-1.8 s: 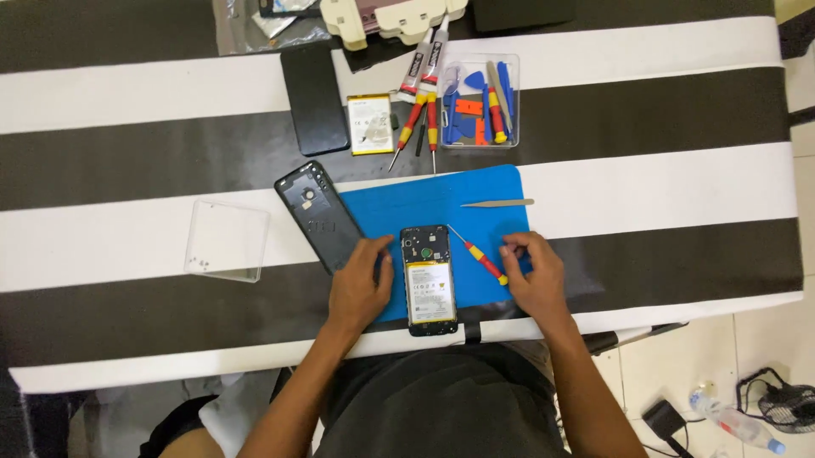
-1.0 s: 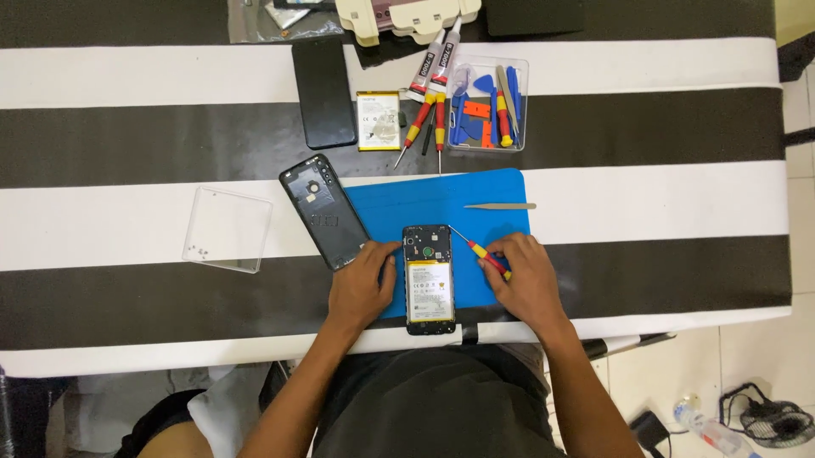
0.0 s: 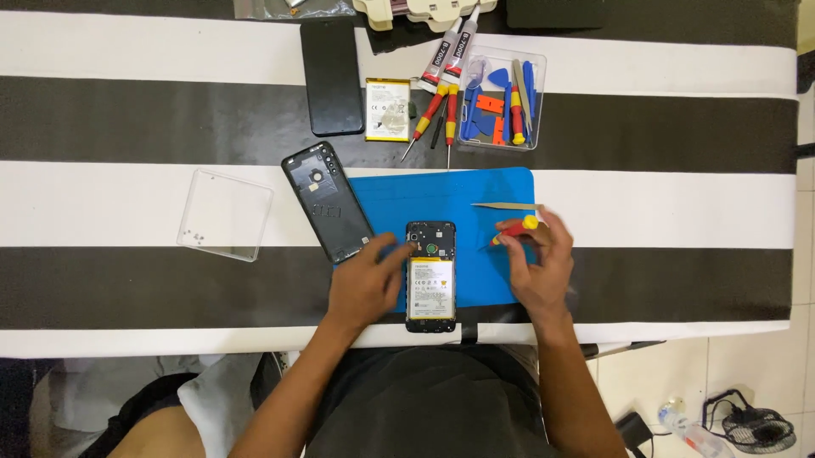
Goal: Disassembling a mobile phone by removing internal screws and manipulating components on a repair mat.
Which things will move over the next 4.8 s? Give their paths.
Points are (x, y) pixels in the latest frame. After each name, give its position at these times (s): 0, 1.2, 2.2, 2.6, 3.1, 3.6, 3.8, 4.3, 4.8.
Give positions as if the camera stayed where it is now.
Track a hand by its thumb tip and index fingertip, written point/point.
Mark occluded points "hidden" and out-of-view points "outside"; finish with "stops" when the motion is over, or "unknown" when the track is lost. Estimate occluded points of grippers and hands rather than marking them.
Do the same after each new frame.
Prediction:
red and yellow screwdriver: (513, 230) (487, 244) (473, 250) (474, 250) (476, 248) (475, 252) (472, 252) (469, 245) (466, 252)
left hand: (398, 265)/(411, 248) (431, 273)/(449, 249) (427, 272)/(446, 250) (426, 271)/(446, 250) (425, 272)/(444, 251) (425, 270)/(445, 251) (425, 270)/(444, 251) (425, 259)/(444, 237) (431, 260)/(445, 241)
right hand: (508, 238)/(542, 207) (479, 250)/(517, 222) (473, 253)/(479, 234) (470, 252)/(474, 239) (468, 253)/(480, 239) (469, 255)/(472, 243) (468, 257)/(474, 245) (467, 252)/(469, 234) (463, 255)/(464, 242)

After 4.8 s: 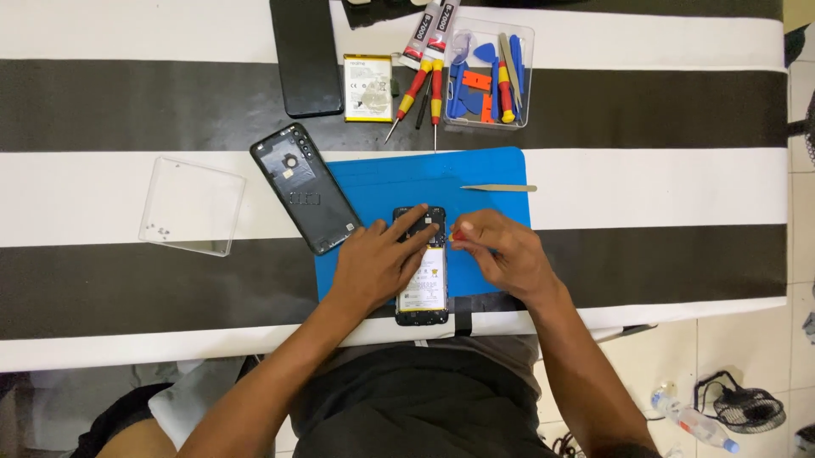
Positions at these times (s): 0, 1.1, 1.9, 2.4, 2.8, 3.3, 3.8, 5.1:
red and yellow screwdriver: (458, 235) (468, 236) (453, 196) (453, 193) (476, 178) (481, 192) (484, 186) (474, 196)
opened phone with exposed battery: (420, 266) (420, 268) (416, 241) stops
left hand: (421, 246)/(435, 226) (420, 244)/(437, 226) (412, 209)/(429, 195) (413, 214)/(427, 198) (411, 213)/(429, 196) (419, 223)/(437, 212) (417, 233)/(437, 221) (406, 225)/(422, 216)
right hand: (455, 238)/(456, 223) (466, 242)/(477, 230) (450, 201)/(455, 183) (448, 202)/(454, 184) (476, 180)/(497, 162) (484, 193)/(507, 174) (487, 183)/(510, 158) (474, 197)/(499, 176)

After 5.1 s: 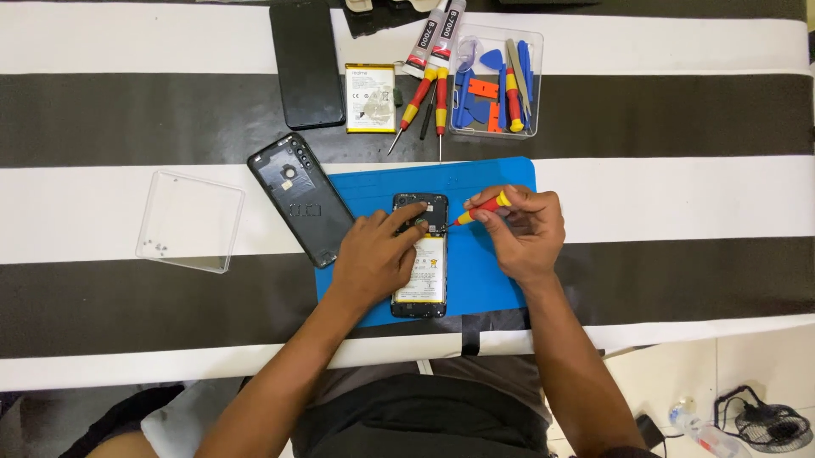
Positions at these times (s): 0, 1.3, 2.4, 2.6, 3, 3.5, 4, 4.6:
red and yellow screwdriver: (480, 210) (444, 226) (448, 219) (458, 219) (449, 223) (464, 199) (454, 193) (440, 200)
right hand: (481, 211)/(507, 190) (445, 222)/(438, 223) (446, 230)/(449, 213) (458, 217)/(468, 213) (445, 231)/(445, 223) (467, 196)/(478, 191) (456, 187)/(465, 183) (447, 199)/(441, 194)

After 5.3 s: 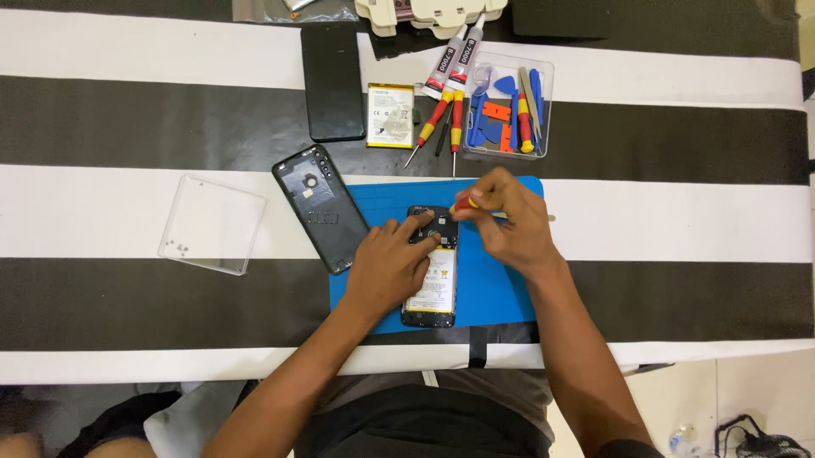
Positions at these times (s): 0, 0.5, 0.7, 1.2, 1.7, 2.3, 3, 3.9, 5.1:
red and yellow screwdriver: (462, 205) (458, 203) (457, 199) (460, 196) (462, 198) (463, 199) (463, 198) (453, 211) (441, 211)
left hand: (423, 248)/(437, 241) (424, 250)/(438, 240) (425, 251)/(438, 241) (424, 253)/(438, 240) (424, 252)/(439, 239) (423, 250)/(438, 240) (421, 250)/(429, 245) (417, 264)/(436, 241) (416, 264)/(437, 242)
right hand: (455, 206)/(471, 204) (452, 211)/(467, 198) (454, 204)/(458, 194) (453, 197)/(461, 193) (459, 196)/(469, 203) (459, 196)/(470, 204) (460, 193)/(469, 200) (449, 206)/(467, 214) (434, 213)/(447, 211)

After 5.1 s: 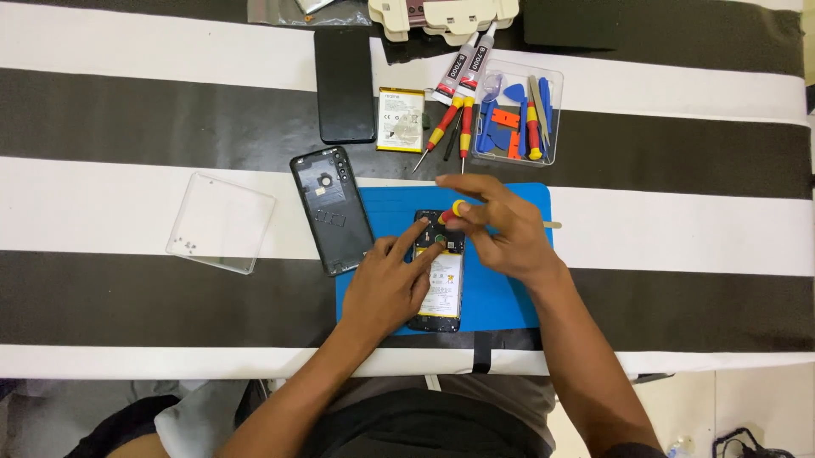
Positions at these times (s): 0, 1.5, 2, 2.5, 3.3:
red and yellow screwdriver: (451, 214) (458, 209) (451, 208) (452, 214) (438, 225)
left hand: (423, 266)/(444, 245) (423, 266)/(444, 244) (424, 264)/(445, 242) (422, 264)/(443, 243) (405, 269)/(413, 254)
right hand: (444, 216)/(457, 214) (454, 209)/(472, 215) (446, 212)/(461, 215) (453, 208)/(462, 221) (438, 237)/(449, 220)

